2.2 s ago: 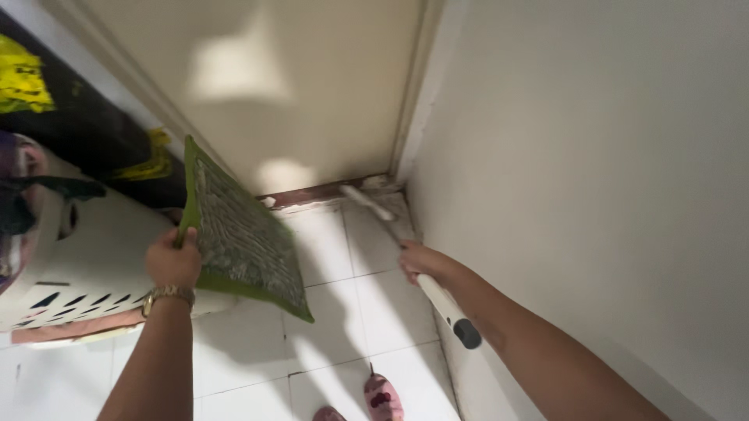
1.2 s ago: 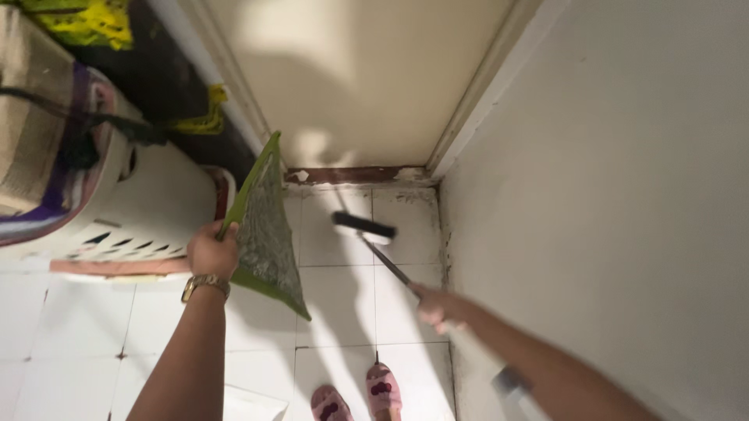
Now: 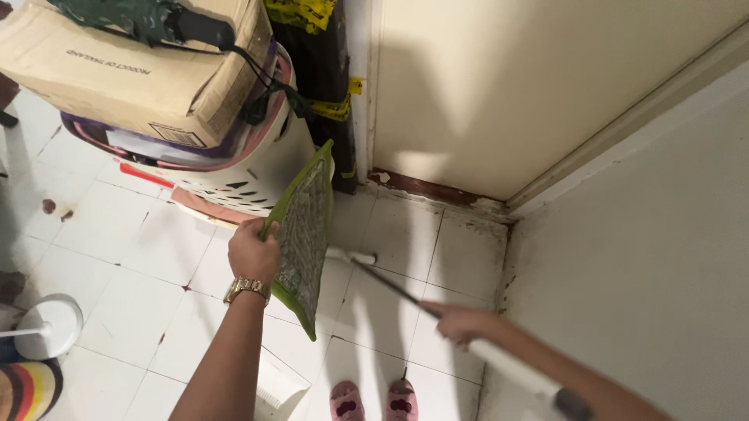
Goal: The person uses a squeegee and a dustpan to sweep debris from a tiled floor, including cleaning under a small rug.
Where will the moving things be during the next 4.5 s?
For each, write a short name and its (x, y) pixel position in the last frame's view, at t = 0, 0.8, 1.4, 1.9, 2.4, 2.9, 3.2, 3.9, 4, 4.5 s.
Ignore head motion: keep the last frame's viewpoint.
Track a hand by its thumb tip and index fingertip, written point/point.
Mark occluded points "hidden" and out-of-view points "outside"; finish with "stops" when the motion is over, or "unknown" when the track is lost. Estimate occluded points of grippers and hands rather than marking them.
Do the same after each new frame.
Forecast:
green rug: (300, 236) (320, 236) (393, 219) (490, 195) (427, 250) stops
long-handled squeegee broom: (415, 302) (492, 301) (426, 367) (468, 390) (409, 322) (392, 271) (364, 319) (371, 293) (355, 332) (370, 301)
white long-handled dustpan: (281, 386) (281, 386) (281, 386) (281, 386) (281, 386) (281, 386) (281, 386) (262, 385) (260, 389) (241, 408)
left hand: (275, 224)/(269, 224) (311, 222)/(304, 222) (410, 232)/(398, 229) (500, 194)/(493, 192) (270, 237)/(266, 235) outside outside outside outside outside
right hand: (444, 331)/(426, 298) (508, 348)/(496, 309) outside/(425, 375) outside/(466, 397) (431, 357)/(408, 326) (399, 285)/(393, 270) (365, 331)/(363, 332) (374, 308)/(383, 315) (364, 335)/(374, 344) (379, 319)/(369, 311)

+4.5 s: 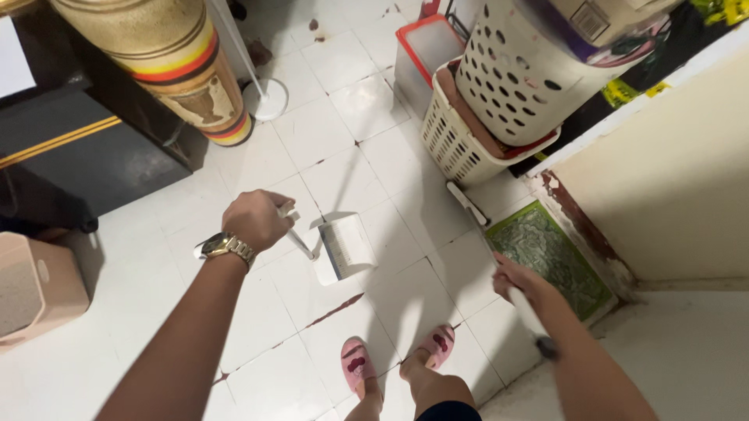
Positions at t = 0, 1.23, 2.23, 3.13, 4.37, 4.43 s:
long-handled squeegee broom: (493, 255) (492, 287) (494, 242) (466, 244) (383, 337) (399, 335)
white long-handled dustpan: (334, 248) (334, 247) (337, 261) (326, 266) (334, 276) (331, 273)
left hand: (293, 219)/(292, 206) (296, 206)/(295, 194) (273, 250)/(266, 239) (268, 254)/(261, 244) (298, 248)/(296, 232) (299, 244)/(296, 229)
right hand: (489, 274)/(483, 262) (522, 305)/(498, 298) (502, 236)/(505, 261) (464, 262)/(460, 252) (403, 366)/(398, 363) (408, 370)/(402, 363)

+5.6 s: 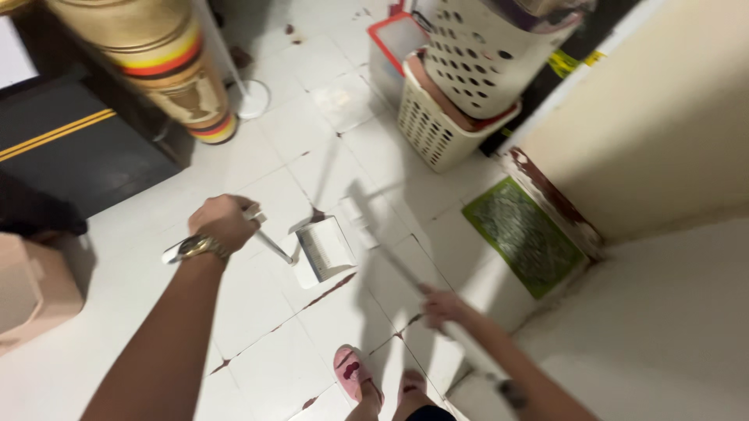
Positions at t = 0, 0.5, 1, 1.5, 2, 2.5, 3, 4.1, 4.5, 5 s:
long-handled squeegee broom: (418, 285) (372, 292) (420, 212) (342, 308) (371, 209) (339, 313) (337, 272) (281, 382) (325, 263) (282, 414)
white long-handled dustpan: (316, 251) (271, 274) (264, 281) (244, 308) (228, 342) (211, 377) outside outside outside outside
left hand: (259, 221)/(255, 209) (208, 266)/(201, 257) (172, 299)/(161, 289) (170, 332)/(156, 326) (130, 400)/(115, 389) (133, 399)/(122, 388) outside outside outside outside
right hand: (421, 299)/(413, 286) (385, 309)/(384, 312) (424, 226)/(419, 227) (360, 306)/(363, 307) (375, 214)/(378, 217) (356, 305)/(355, 303) (338, 288)/(329, 280) (296, 367)/(296, 367) (339, 272)/(339, 268) (290, 393)/(294, 397)

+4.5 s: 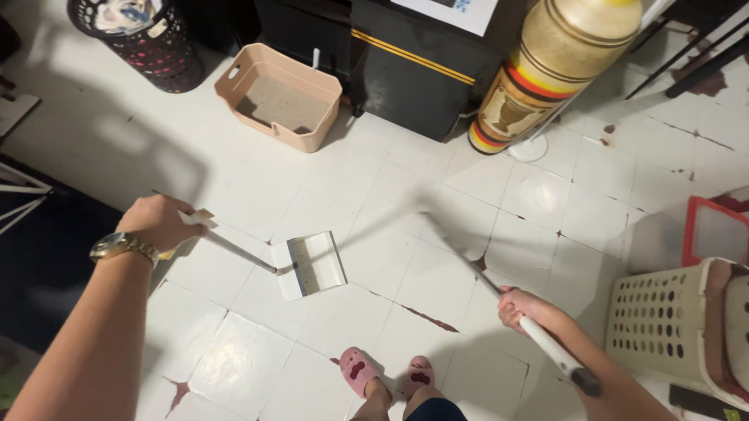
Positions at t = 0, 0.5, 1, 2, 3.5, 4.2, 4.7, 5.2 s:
long-handled squeegee broom: (491, 287) (346, 325) (458, 271) (571, 228) (587, 266) (548, 293) (550, 322) (514, 275)
white long-handled dustpan: (304, 265) (287, 274) (327, 242) (456, 161) (453, 183) (451, 182) (460, 181) (450, 181)
left hand: (207, 235)/(192, 216) (223, 244)/(217, 228) (244, 218)/(236, 202) (364, 170)/(356, 158) (429, 134)/(426, 126) (427, 124)/(428, 112) (430, 122)/(430, 112) (413, 120)/(414, 106)
right hand: (495, 304)/(494, 301) (365, 321)/(361, 325) (458, 285)/(461, 275) (569, 238)/(569, 240) (564, 285)/(564, 273) (555, 318)/(551, 308) (531, 326)/(528, 320) (518, 295)/(511, 286)

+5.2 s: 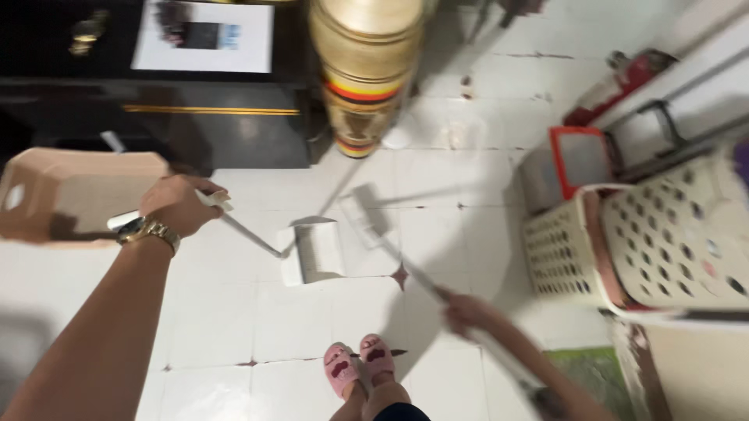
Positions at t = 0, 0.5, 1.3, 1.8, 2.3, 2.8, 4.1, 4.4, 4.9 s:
long-handled squeegee broom: (431, 287) (369, 307) (397, 221) (452, 178) (457, 185) (414, 205) (359, 225) (331, 206) (308, 192)
white long-handled dustpan: (308, 253) (272, 257) (273, 223) (284, 222) (284, 221) (280, 221) (260, 241) (243, 250) (207, 258)
left hand: (227, 211)/(223, 192) (219, 224)/(222, 211) (198, 229)/(184, 222) (206, 224)/(191, 218) (208, 213)/(196, 207) (209, 214)/(198, 208) (175, 244)/(157, 257) (144, 276)/(126, 289) (107, 296)/(86, 305)
right hand: (442, 307)/(433, 298) (376, 322)/(370, 316) (406, 237)/(409, 242) (456, 179)/(467, 197) (467, 185)/(484, 199) (419, 201)/(426, 218) (374, 223)/(376, 231) (350, 222)/(340, 210) (323, 207)/(313, 194)

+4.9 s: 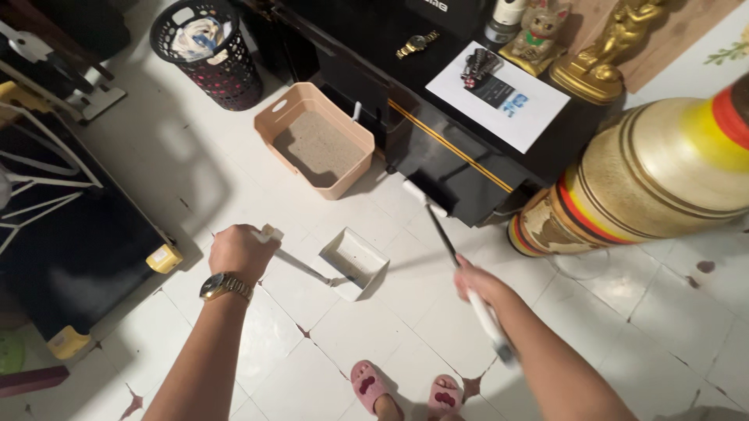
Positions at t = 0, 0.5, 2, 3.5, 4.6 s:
long-handled squeegee broom: (454, 257) (420, 285) (422, 237) (457, 280) (363, 358)
white long-handled dustpan: (350, 265) (309, 259) (281, 265) (269, 299) (218, 317)
left hand: (277, 243)/(262, 236) (232, 239)/(215, 229) (187, 242)/(173, 235) (159, 296)/(140, 285) (149, 281)/(144, 261)
right hand: (456, 281)/(456, 260) (429, 303)/(425, 280) (430, 268)/(422, 245) (454, 298)/(449, 283) (349, 381)/(348, 367)

